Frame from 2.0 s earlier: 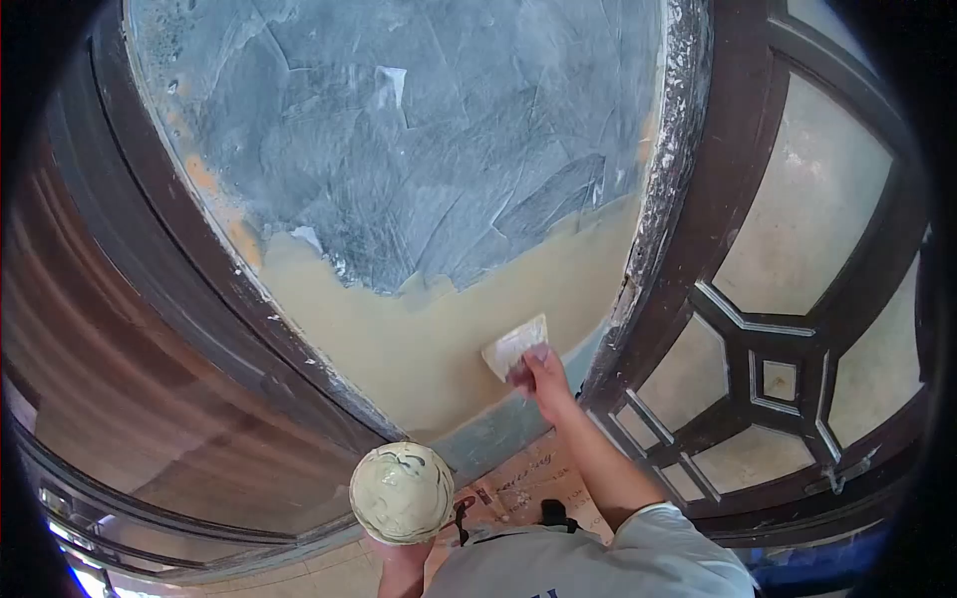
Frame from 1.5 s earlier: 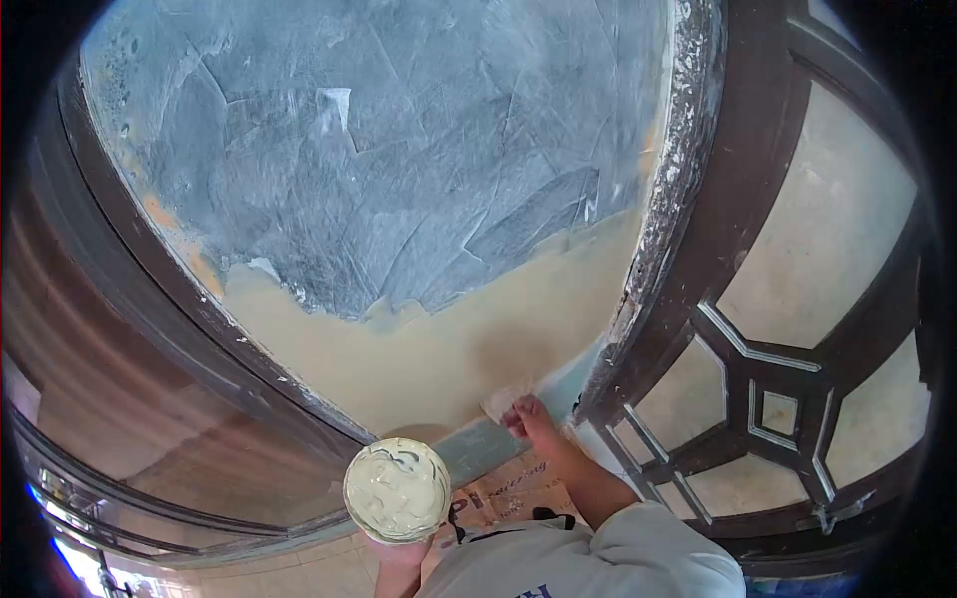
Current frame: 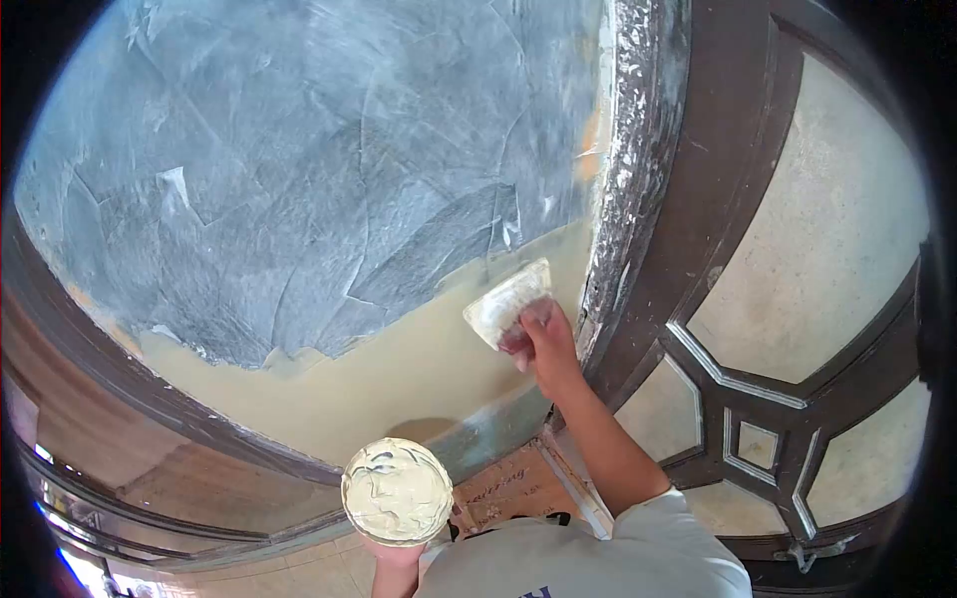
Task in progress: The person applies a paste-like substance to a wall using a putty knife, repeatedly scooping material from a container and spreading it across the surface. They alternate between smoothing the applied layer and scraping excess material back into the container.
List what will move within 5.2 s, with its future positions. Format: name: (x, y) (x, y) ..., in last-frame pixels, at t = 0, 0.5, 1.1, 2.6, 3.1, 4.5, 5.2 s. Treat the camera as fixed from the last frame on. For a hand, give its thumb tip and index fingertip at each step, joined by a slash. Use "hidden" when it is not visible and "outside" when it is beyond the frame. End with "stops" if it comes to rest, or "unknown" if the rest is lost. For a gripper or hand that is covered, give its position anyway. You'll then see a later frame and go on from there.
round tub of cream putty: (396, 493) (407, 493) (416, 487) (308, 519) (269, 516) (281, 521) (279, 525)
reddish putty knife with putty-coated blade: (510, 306) (519, 416) (545, 344) (309, 473) (384, 443) (327, 379) (288, 377)
left hand: (346, 504)/(380, 464) (358, 500)/(389, 465) (366, 492)/(395, 457) (270, 515)/(292, 488) (234, 521)/(252, 489) (258, 525)/(275, 489) (297, 548)/(264, 503)
right hand: (527, 309)/(527, 309) (525, 417)/(527, 418) (552, 339)/(551, 341) (324, 468)/(317, 454) (389, 447)/(393, 431) (338, 388)/(340, 381) (296, 391)/(303, 378)

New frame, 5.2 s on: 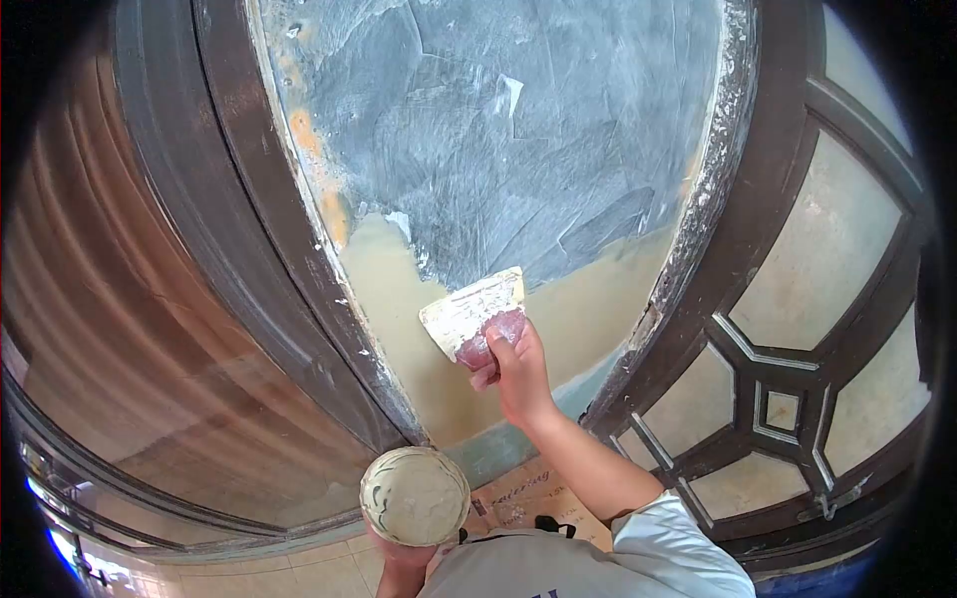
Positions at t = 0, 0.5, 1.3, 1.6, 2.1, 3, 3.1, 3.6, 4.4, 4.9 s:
round tub of cream putty: (414, 498) (400, 503) (393, 514) (398, 514) (391, 518) (395, 515) (400, 509) (404, 509) (445, 492) (477, 474)
reddish putty knife with putty-coated blade: (476, 318) (494, 417) (471, 384) (470, 311) (499, 415) (502, 423) (511, 390) (505, 329) (536, 423) (563, 399)
left hand: (442, 520)/(389, 475) (443, 527)/(391, 485) (400, 538)/(372, 493) (419, 541)/(380, 498) (405, 538)/(381, 496) (416, 542)/(384, 501) (428, 532)/(392, 497) (424, 533)/(394, 491) (477, 537)/(418, 484) (483, 502)/(454, 454)
right hand: (490, 330)/(489, 321) (502, 424)/(502, 420) (479, 387)/(477, 386) (485, 324)/(482, 318) (508, 421)/(507, 416) (508, 431)/(507, 426) (516, 401)/(516, 395) (514, 338)/(516, 331) (548, 432)/(550, 422) (582, 407)/(584, 391)

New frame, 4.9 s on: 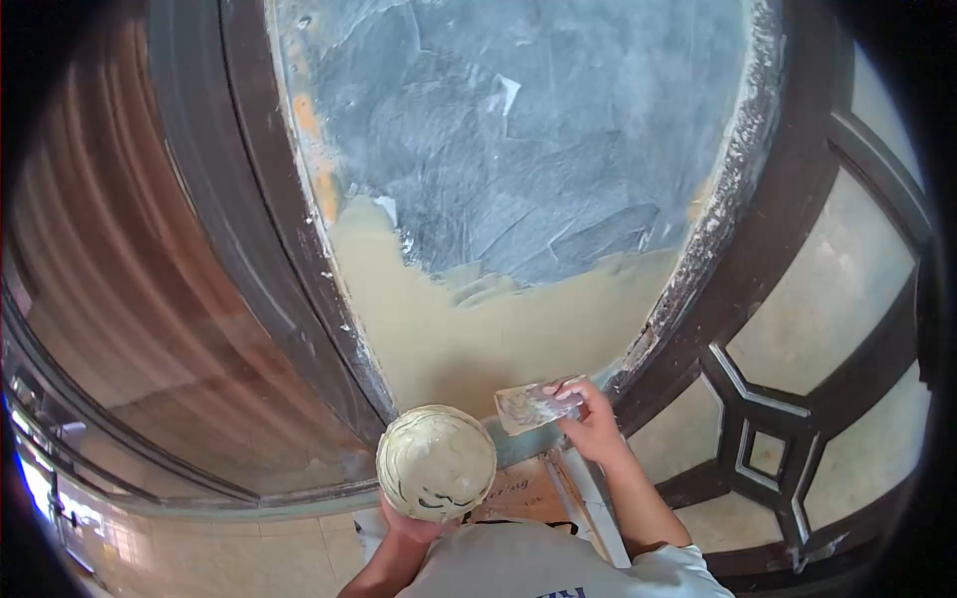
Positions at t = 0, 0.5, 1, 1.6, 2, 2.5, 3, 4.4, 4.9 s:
round tub of cream putty: (437, 463) (438, 460) (423, 465) (393, 472) (384, 478) (377, 481) stops
reddish putty knife with putty-coated blade: (535, 405) (493, 394) (454, 403) (501, 407) (487, 335) (493, 315) (503, 354) (484, 360) (469, 316)
left hand: (436, 492)/(418, 441) (385, 455)/(423, 421) (362, 469)/(408, 431) (325, 470)/(367, 431) (324, 469)/(365, 438) (320, 469)/(365, 442) (314, 479)/(354, 451) (365, 500)/(354, 450) (376, 502)/(363, 455)
right hand: (554, 416)/(557, 400) (527, 415)/(516, 403) (497, 421)/(481, 410) (515, 413)/(518, 396) (499, 332)/(517, 325) (510, 311)/(534, 298) (504, 365)/(507, 353) (488, 371)/(491, 369) (477, 327)/(479, 320)

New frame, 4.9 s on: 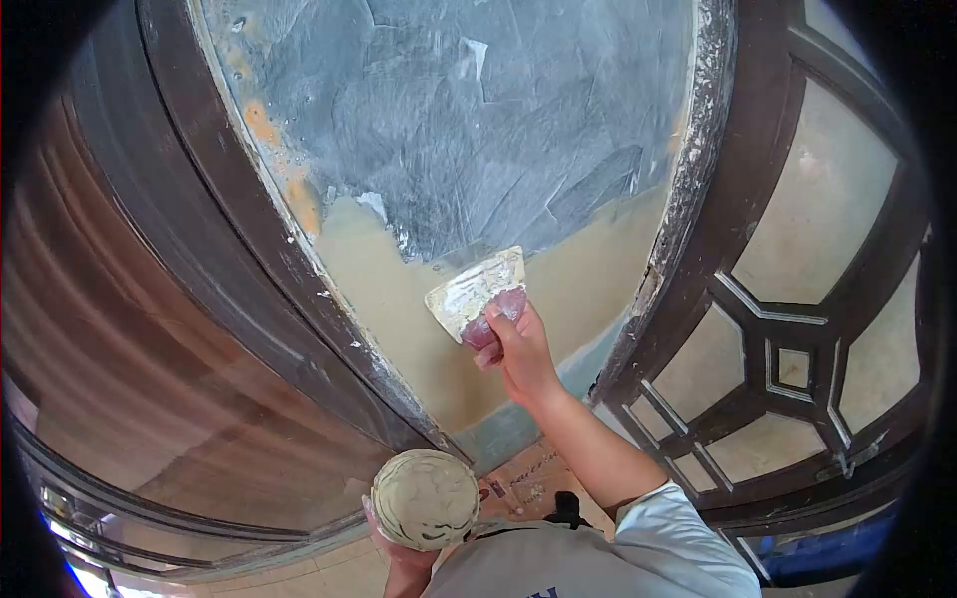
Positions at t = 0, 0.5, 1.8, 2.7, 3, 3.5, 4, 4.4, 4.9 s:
round tub of cream putty: (425, 499) (435, 498) (451, 498) (455, 481) stops
reddish putty knife with putty-coated blade: (480, 299) (510, 410) (486, 315) (467, 270) (463, 267) (467, 259) (468, 240) (473, 317) (476, 309)
left hand: (436, 517)/(408, 471) (393, 520)/(404, 468) (389, 507)/(423, 467) (397, 505)/(428, 456) (438, 491)/(431, 449) (401, 486)/(428, 446) stops
right hand: (491, 309)/(490, 300) (516, 418)/(516, 418) (516, 310)/(509, 301) (506, 263)/(499, 250) (495, 252)/(494, 238) (503, 235)/(506, 221) (513, 218)/(511, 204) (505, 306)/(496, 302) (505, 312)/(493, 305)

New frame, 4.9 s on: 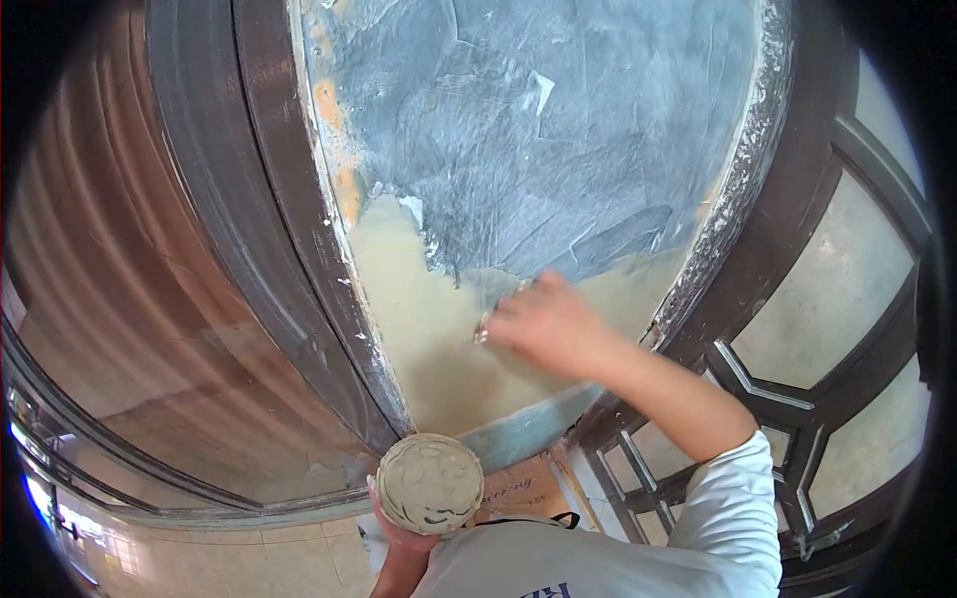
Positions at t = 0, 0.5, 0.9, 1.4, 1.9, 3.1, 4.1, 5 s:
round tub of cream putty: (429, 484) (424, 490) (424, 501) (432, 504) (442, 493) (501, 466) (437, 484) (393, 484)
reddish putty knife with putty-coated blade: (484, 329) (504, 286) (501, 307) (503, 278) (520, 450) (538, 411) (514, 406) (461, 364)
left hand: (372, 484)/(405, 452) (364, 495)/(400, 460) (365, 529)/(400, 479) (369, 506)/(410, 469) (373, 495)/(414, 456) (434, 497)/(471, 437) (365, 492)/(414, 451) (327, 481)/(374, 452)
right hand: (511, 338)/(502, 329) (548, 296)/(532, 279) (541, 310)/(527, 301) (546, 294)/(538, 287) (523, 435)/(503, 417) (558, 438)/(544, 421) (532, 406)/(531, 398) (478, 374)/(469, 374)

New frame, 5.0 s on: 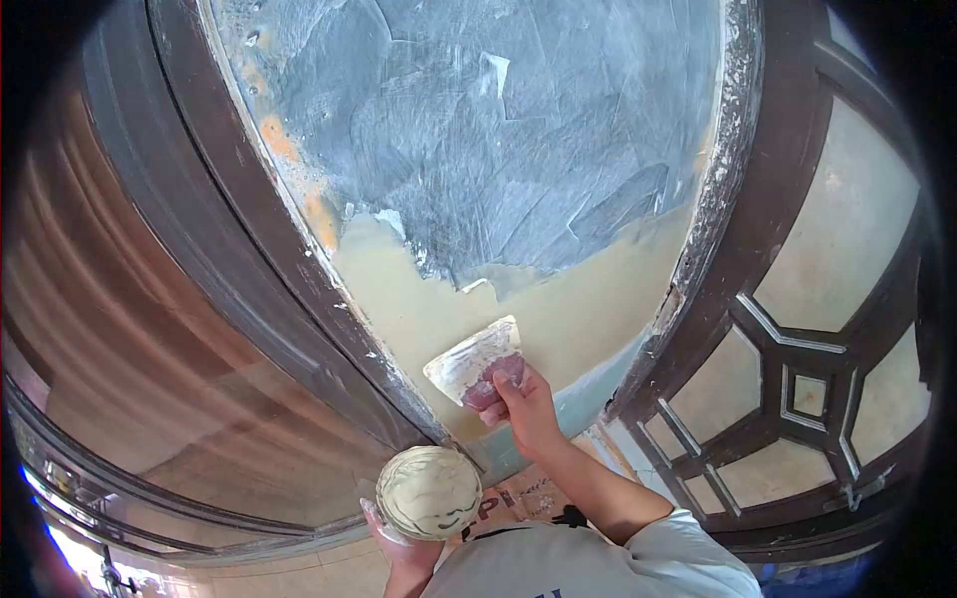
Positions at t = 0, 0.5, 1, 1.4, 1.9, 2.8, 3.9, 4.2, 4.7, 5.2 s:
round tub of cream putty: (429, 493) (430, 498) (435, 500) (431, 501) (428, 500) (459, 486) (482, 448) (486, 456) (489, 460) (495, 463)
reddish putty knife with putty-coated blade: (477, 365) (470, 367) (465, 341) (484, 354) (487, 330) (517, 320) (551, 367) (522, 375) (530, 375) (576, 377)
left hand: (363, 501)/(406, 465) (445, 517)/(410, 482) (372, 504)/(414, 471) (449, 520)/(409, 486) (458, 525)/(422, 488) (496, 509)/(457, 468) (412, 489)/(462, 418) (427, 508)/(471, 431) (411, 487)/(466, 426) (408, 488)/(472, 421)
right hand: (496, 372)/(487, 373) (490, 377)/(482, 380) (488, 347)/(478, 353) (503, 368)/(498, 372) (513, 338)/(500, 340) (542, 322)/(530, 331) (585, 403)/(573, 386) (557, 416)/(541, 405) (565, 397)/(553, 376) (596, 383)/(596, 371)

